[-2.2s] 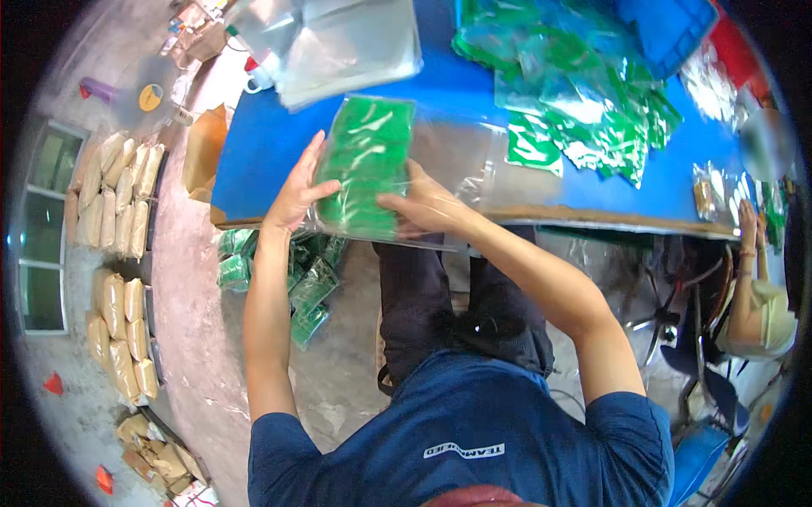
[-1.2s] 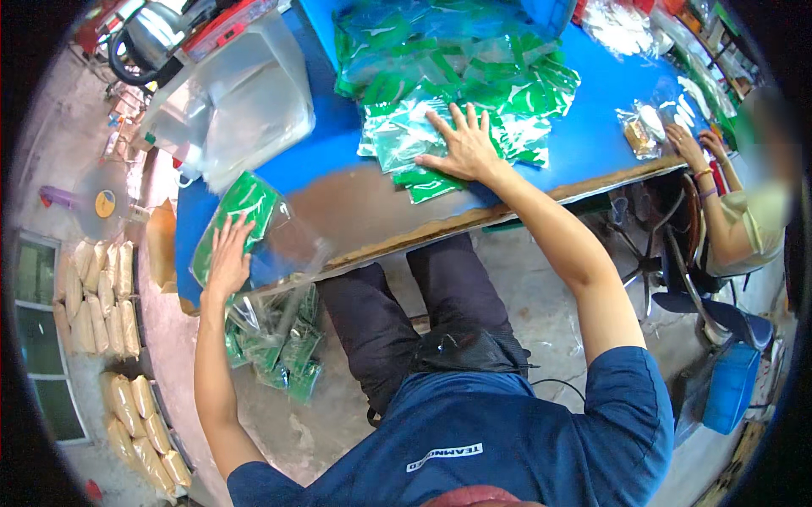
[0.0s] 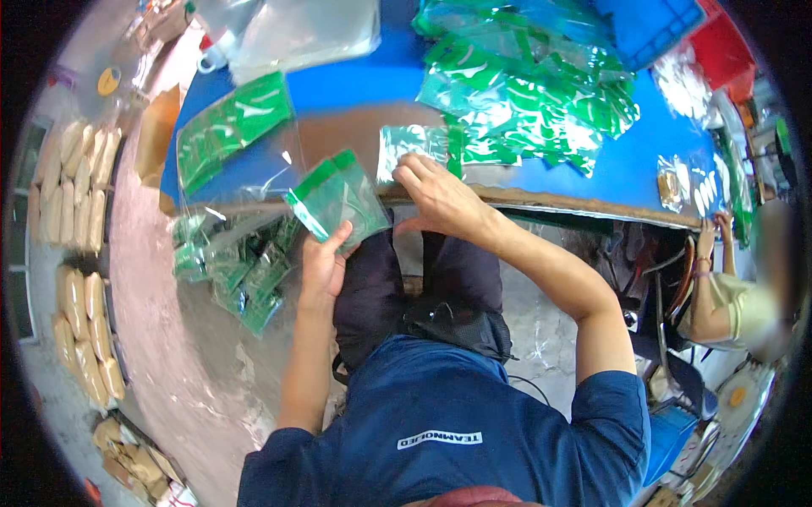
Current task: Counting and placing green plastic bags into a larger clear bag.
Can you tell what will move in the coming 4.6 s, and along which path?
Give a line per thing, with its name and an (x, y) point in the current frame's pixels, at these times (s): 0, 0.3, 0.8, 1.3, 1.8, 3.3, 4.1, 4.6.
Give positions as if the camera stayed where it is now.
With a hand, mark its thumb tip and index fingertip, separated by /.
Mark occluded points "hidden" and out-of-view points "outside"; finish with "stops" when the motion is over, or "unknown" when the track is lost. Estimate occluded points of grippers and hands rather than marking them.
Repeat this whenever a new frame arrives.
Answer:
stack of small green-topped plastic bags: (337, 203) (358, 202) (341, 208) (359, 204) (359, 208) (343, 216) (358, 199) (357, 201)
left hand: (346, 223)/(342, 210) (345, 220)/(353, 207) (356, 229)/(350, 204) (369, 231)/(359, 204) (365, 229)/(364, 210) (345, 250)/(354, 223) (360, 237)/(365, 210) (363, 231)/(362, 208)
right hand: (400, 213)/(406, 173) (437, 191)/(421, 180) (404, 164)/(420, 109) (404, 167)/(408, 149) (409, 185)/(393, 163) (420, 209)/(411, 179) (409, 179)/(407, 186) (424, 178)/(433, 140)

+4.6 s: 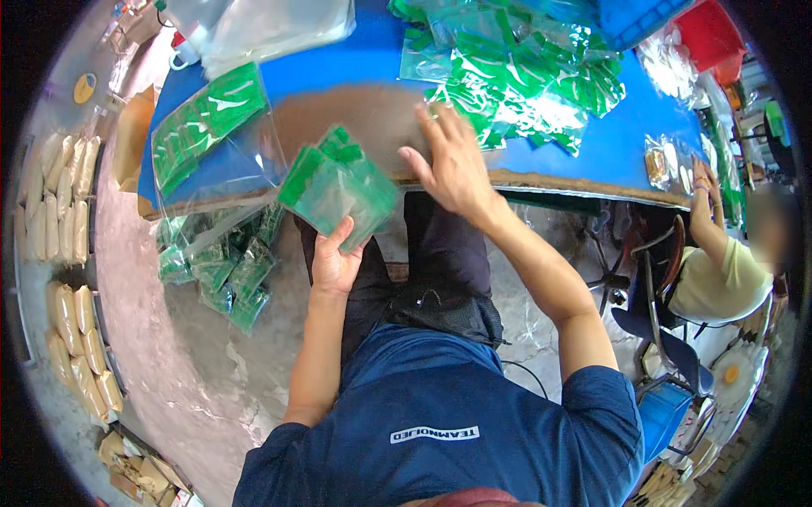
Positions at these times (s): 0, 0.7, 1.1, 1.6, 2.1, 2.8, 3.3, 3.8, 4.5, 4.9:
stack of small green-topped plastic bags: (337, 190) (323, 203) (344, 187) (342, 190) (357, 169) (344, 170) (309, 216) (328, 194) (331, 208) (342, 201)
left hand: (346, 221)/(343, 198) (323, 240)/(329, 211) (349, 225)/(346, 191) (333, 236)/(347, 204) (347, 204)/(361, 180) (341, 209)/(356, 179) (312, 255)/(312, 226) (334, 223)/(331, 196) (331, 249)/(335, 220) (344, 239)/(347, 209)
right hand: (405, 163)/(412, 124) (423, 187)/(431, 148) (401, 149)/(400, 148) (461, 87)/(472, 67) (420, 135)/(423, 131) (401, 152)/(398, 151) (383, 105)/(389, 74) (387, 167)/(371, 143) (405, 179)/(415, 125) (408, 207)/(387, 164)

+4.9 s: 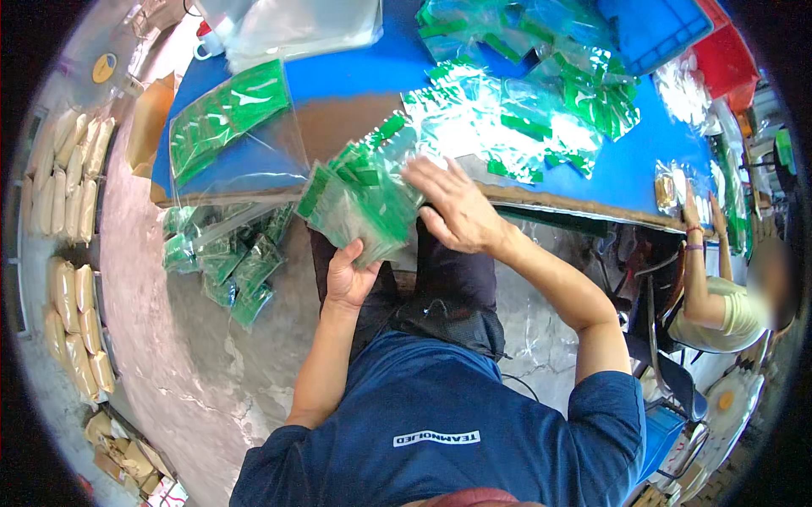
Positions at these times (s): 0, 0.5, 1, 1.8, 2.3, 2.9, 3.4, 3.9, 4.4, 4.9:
stack of small green-topped plastic bags: (359, 205) (362, 203) (352, 198) (356, 205) (362, 202) (340, 197) (347, 199) (345, 196) (338, 194) (347, 200)
left hand: (358, 243)/(363, 213) (361, 241)/(366, 213) (347, 244)/(361, 213) (349, 248)/(355, 217) (358, 246)/(360, 212) (338, 246)/(344, 212) (341, 242)/(345, 215) (341, 236)/(349, 206) (331, 245)/(342, 215) (358, 232)/(354, 202)
right hand: (424, 217)/(408, 173) (424, 193)/(424, 164) (413, 182)/(411, 150) (430, 123)/(451, 96) (411, 152)/(407, 123) (413, 127)/(417, 107) (445, 173)/(450, 156) (396, 157)/(387, 160) (412, 127)/(416, 152) (395, 181)/(402, 135)

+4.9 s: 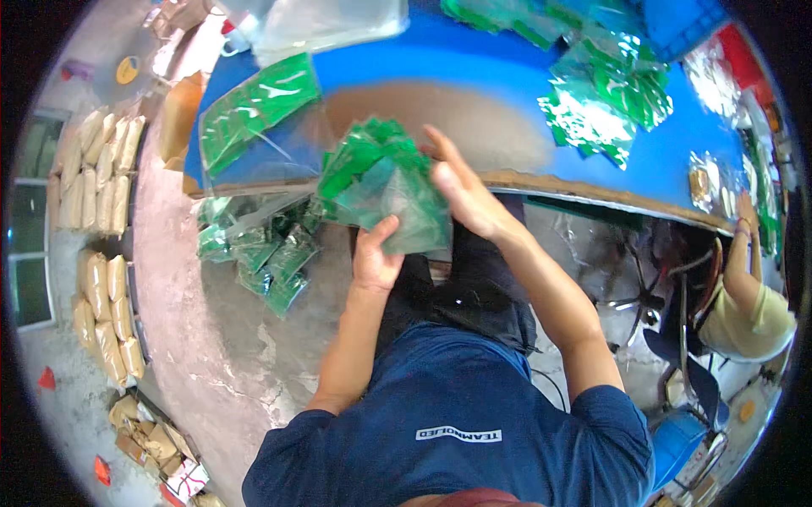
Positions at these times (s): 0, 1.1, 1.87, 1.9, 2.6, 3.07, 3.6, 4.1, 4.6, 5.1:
large clear bag of green packets: (264, 131) (264, 131) (264, 131) (264, 131) (264, 131) (264, 131) (264, 131) (264, 131) (269, 133) (291, 138)
stack of small green-topped plastic bags: (383, 188) (406, 93) (416, 99) (424, 98) (444, 114) (408, 118) (427, 191) (413, 192) (372, 201) (382, 176)
left hand: (394, 220)/(391, 191) (411, 116)/(397, 75) (424, 124)/(394, 65) (426, 124)/(399, 69) (430, 152)/(398, 82) (435, 150)/(410, 96) (361, 162)/(360, 135) (259, 199)/(259, 159) (277, 163)/(276, 155) (323, 125)/(318, 121)
right hand: (430, 168)/(438, 124) (422, 135)/(438, 73) (421, 136)/(446, 70) (422, 133)/(450, 70) (459, 126)/(477, 83) (432, 145)/(414, 51) (413, 202)/(412, 153) (426, 155)/(408, 162) (374, 174)/(374, 164) (374, 141)/(372, 142)

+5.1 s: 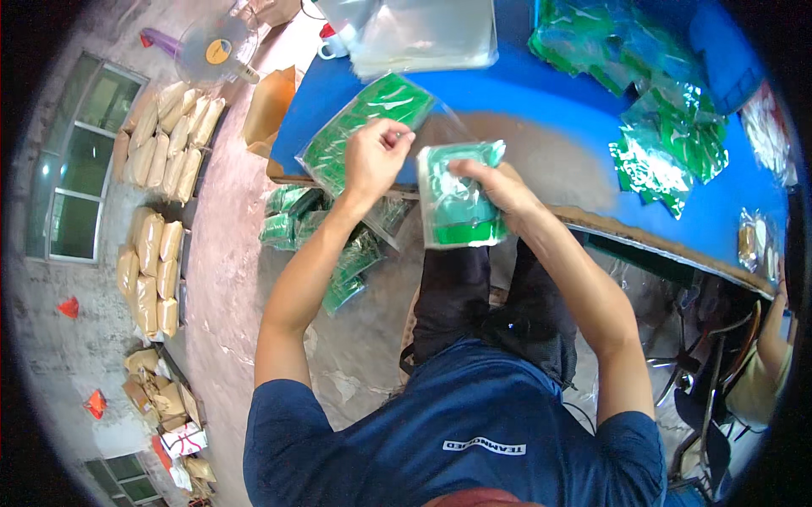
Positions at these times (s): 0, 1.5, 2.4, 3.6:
large clear bag of green packets: (378, 146) (460, 162) (484, 173) (485, 155)
stack of small green-topped plastic bags: (461, 194) (457, 160) (474, 169) (472, 147)
left hand: (411, 138)/(407, 134) (405, 126)/(400, 104) (435, 166)/(410, 141) (440, 148)/(435, 107)
right hand: (458, 161)/(455, 161) (481, 132)/(461, 133) (527, 132)/(512, 163) (488, 150)/(488, 176)

